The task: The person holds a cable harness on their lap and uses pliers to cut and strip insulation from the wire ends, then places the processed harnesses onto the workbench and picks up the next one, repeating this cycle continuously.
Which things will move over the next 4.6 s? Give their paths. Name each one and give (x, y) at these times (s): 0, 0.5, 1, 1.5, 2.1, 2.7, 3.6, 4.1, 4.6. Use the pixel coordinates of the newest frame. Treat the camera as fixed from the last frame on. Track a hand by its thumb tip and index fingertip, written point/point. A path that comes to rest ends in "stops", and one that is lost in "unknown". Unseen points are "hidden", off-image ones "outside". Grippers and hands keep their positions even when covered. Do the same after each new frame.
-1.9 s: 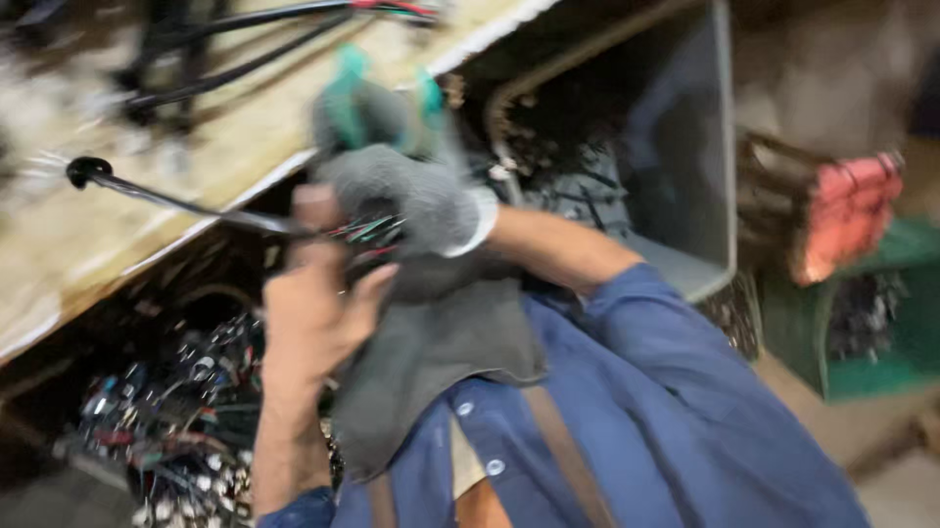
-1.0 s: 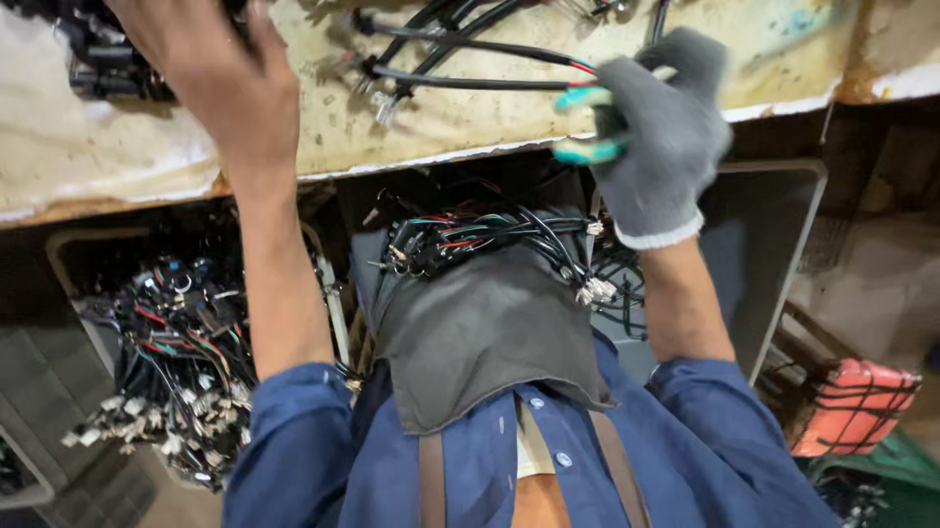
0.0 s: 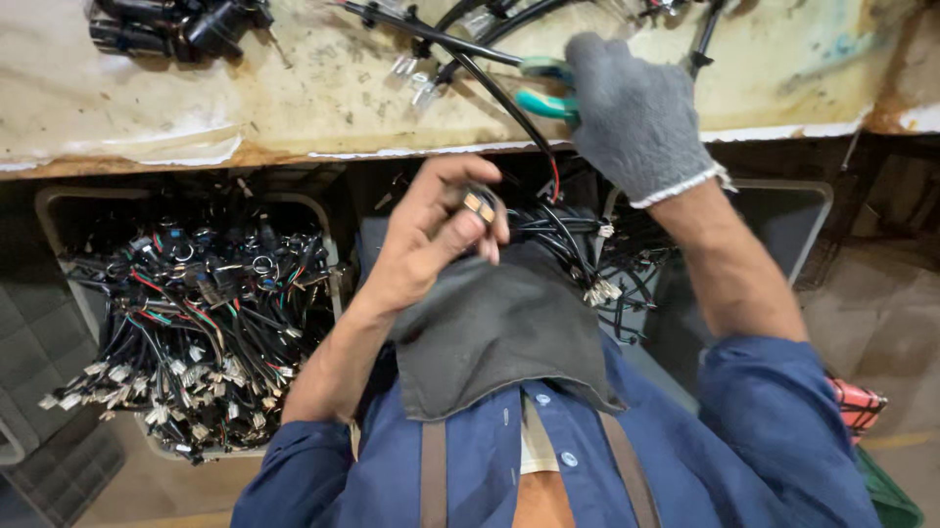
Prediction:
green-handled pliers: (555, 89) (557, 233) (606, 227) (615, 154) (664, 104) (621, 133) (719, 248) (625, 82) (626, 85)
black ignition switch barrel: (476, 205) (495, 227) (502, 233) hidden hidden hidden hidden hidden hidden
black ignition switch barrel: hidden hidden hidden hidden (226, 52) (494, 215) (508, 245) hidden hidden
black cable harness: (463, 45) (507, 106) (444, 135) (408, 222) hidden hidden hidden hidden hidden
black cable harness: (496, 91) (496, 91) (496, 91) (496, 91) (496, 91) (566, 58) (470, 147) hidden hidden
left hand: (474, 214)/(489, 184) (500, 222)/(511, 206) (498, 225)/(516, 216) (486, 264)/(504, 210) (255, 70)/(207, 22) (500, 221)/(509, 195) (517, 246)/(524, 218) (465, 159)/(476, 124) unknown
right hand: (576, 98)/(585, 58) (515, 236)/(515, 222) (536, 242)/(547, 226) (537, 168)/(559, 139) (610, 84)/(633, 55) (621, 138)/(645, 105) (557, 221)/(565, 192) (622, 69)/(631, 46) (589, 91)/(617, 66)

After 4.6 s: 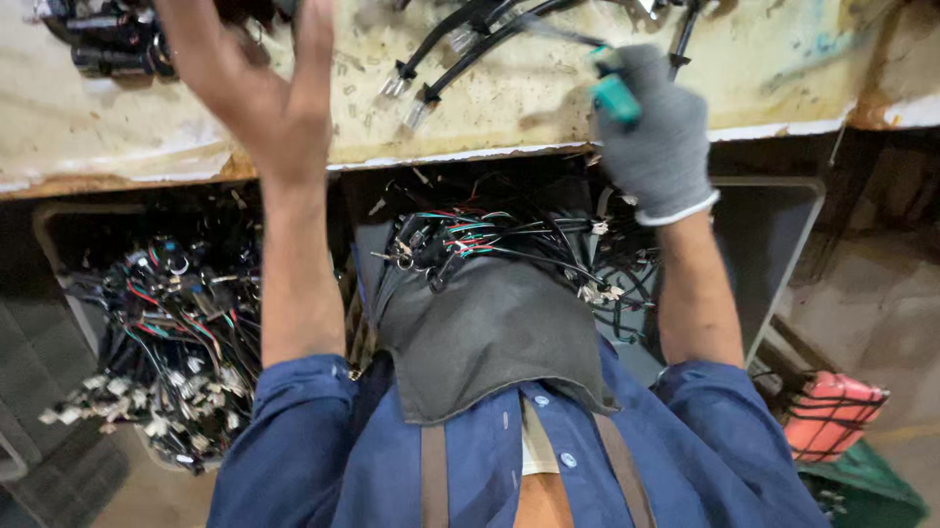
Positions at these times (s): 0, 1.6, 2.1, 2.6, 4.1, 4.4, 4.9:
green-handled pliers: (614, 85) (848, 228) (676, 158) (575, 117) (578, 197) (698, 245) (633, 199)
black cable harness: (551, 29) (368, 237) (523, 240) hidden hidden hidden hidden
black cable harness: hidden hidden hidden (522, 36) (467, 125) (459, 136) (548, 304)
right hand: (578, 91)/(604, 66) (588, 208)/(591, 204) unknown

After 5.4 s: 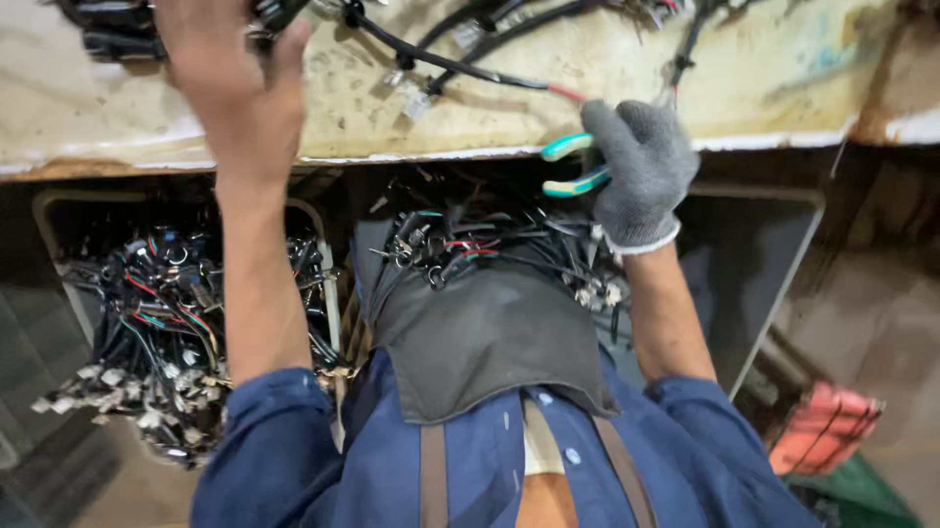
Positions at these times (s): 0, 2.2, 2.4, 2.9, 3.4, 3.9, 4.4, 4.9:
green-handled pliers: (580, 164) (589, 127) (671, 132) (569, 223) (798, 256) (681, 160) (547, 113) (594, 112)
black ignition switch barrel: hidden hidden (471, 185) (479, 229) (481, 244) (484, 256) (442, 282) (442, 282)
black cable harness: (507, 35) (480, 120) (481, 118) (405, 205) (424, 199) (419, 223) (528, 258) hidden
black cable harness: hidden hidden hidden hidden hidden hidden (462, 41) (524, 21)
right hand: (584, 138)/(582, 105) (590, 122)/(612, 79) (596, 156)/(609, 136) (505, 229)/(513, 217) (587, 249)/(598, 237) (564, 175)/(572, 157) (579, 128)/(589, 101) (587, 125)/(607, 69)

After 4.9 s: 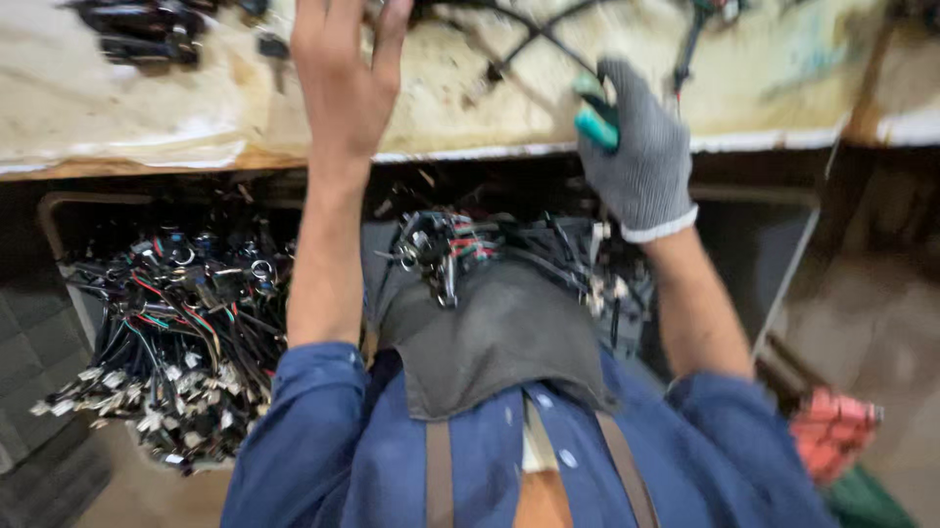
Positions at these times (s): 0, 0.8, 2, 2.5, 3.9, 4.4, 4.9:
green-handled pliers: (596, 114) (640, 178) (572, 55) (488, 29) (641, 233) (656, 138) (612, 140)
black ignition switch barrel: hidden (483, 204) hidden (462, 274) hidden hidden hidden
black ignition switch barrel: hidden hidden hidden hidden (498, 221) (472, 246) (451, 266)
black cable harness: (529, 26) (546, 76) (605, 326) hidden hidden hidden hidden
black cable harness: (543, 26) (543, 26) (543, 26) hidden (407, 179) (442, 241) hidden
left hand: (376, 0)/outside (498, 231)/(505, 173) (502, 287)/(512, 232) (256, 45)/outside (514, 238)/(514, 208) (485, 274)/(521, 206) (322, 43)/(281, 2)
right hand: (589, 128)/(610, 73) (570, 162)/(589, 114) (584, 56)/(601, 38) (516, 49)/outside (553, 218)/(576, 215) (670, 124)/(673, 83) (602, 137)/(627, 125)

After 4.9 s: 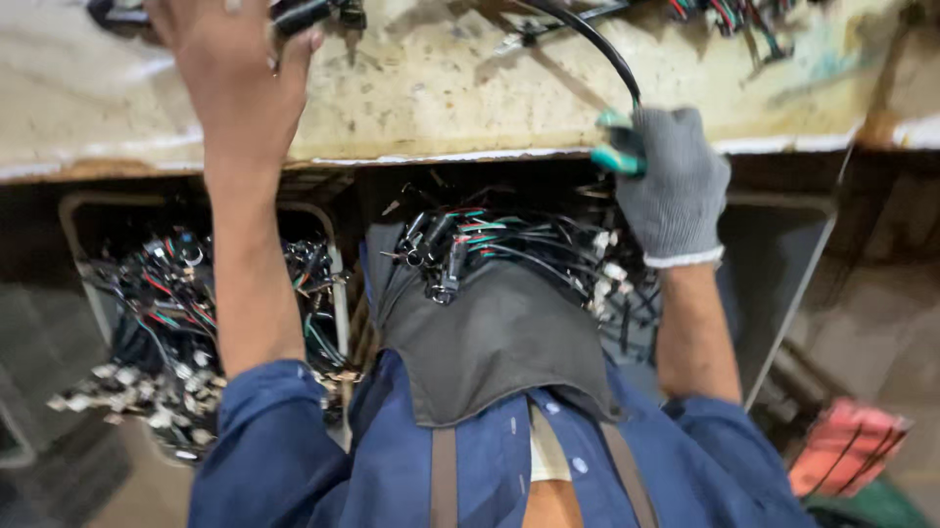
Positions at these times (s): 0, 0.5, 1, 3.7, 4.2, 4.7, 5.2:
green-handled pliers: (620, 144) (631, 123) (716, 166) hidden (597, 104) (567, 104) (565, 197)
black ignition switch barrel: (301, 15) (425, 127) (483, 167) (469, 232) (469, 232) hidden hidden
black ignition switch barrel: (241, 48) (241, 48) (241, 48) (274, 71) (213, 97) (512, 222) (500, 229)
black cable harness: (587, 35) (610, 33) (602, 56) hidden hidden hidden hidden
black cable harness: hidden hidden hidden hidden (463, 98) (469, 93) (422, 140)
left hand: (328, 46)/(287, 6) (414, 59)/(403, 36) (479, 172)/(472, 131) (286, 77)/(229, 31) (196, 102)/(189, 53) (511, 228)/(532, 201) (514, 232)/(517, 205)
right hand: (610, 141)/(636, 128) (626, 121)/(645, 104) (645, 138)/(651, 138) unknown

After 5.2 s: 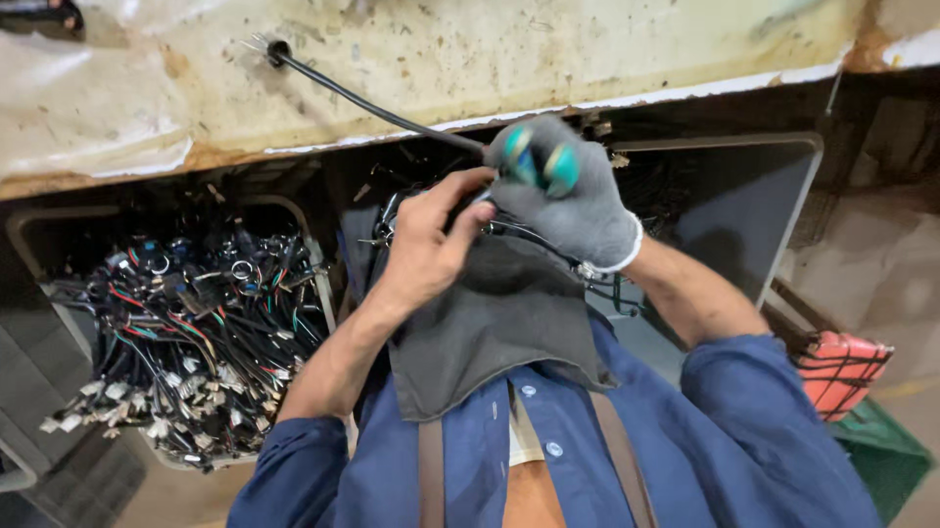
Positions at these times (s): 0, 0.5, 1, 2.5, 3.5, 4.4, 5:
green-handled pliers: (538, 161) (680, 138) hidden (521, 266) (790, 176) hidden (560, 70)
black ignition switch barrel: (473, 202) (485, 223) hidden hidden hidden hidden hidden
black ignition switch barrel: hidden hidden hidden (484, 208) (486, 213) hidden (400, 278)
black cable harness: (382, 113) (392, 145) (532, 227) hidden hidden hidden hidden
black cable harness: hidden hidden hidden (509, 66) (514, 70) (514, 209) (501, 210)
left hand: (489, 203)/(490, 174) (509, 235)/(506, 177) (356, 173)/(330, 117) (495, 224)/(512, 180) (510, 227)/(517, 185) (446, 254)/(443, 218) unknown
right hand: (511, 183)/(514, 158) (579, 172)/(583, 163) outside (517, 236)/(509, 227) (577, 176)/(584, 166) unknown

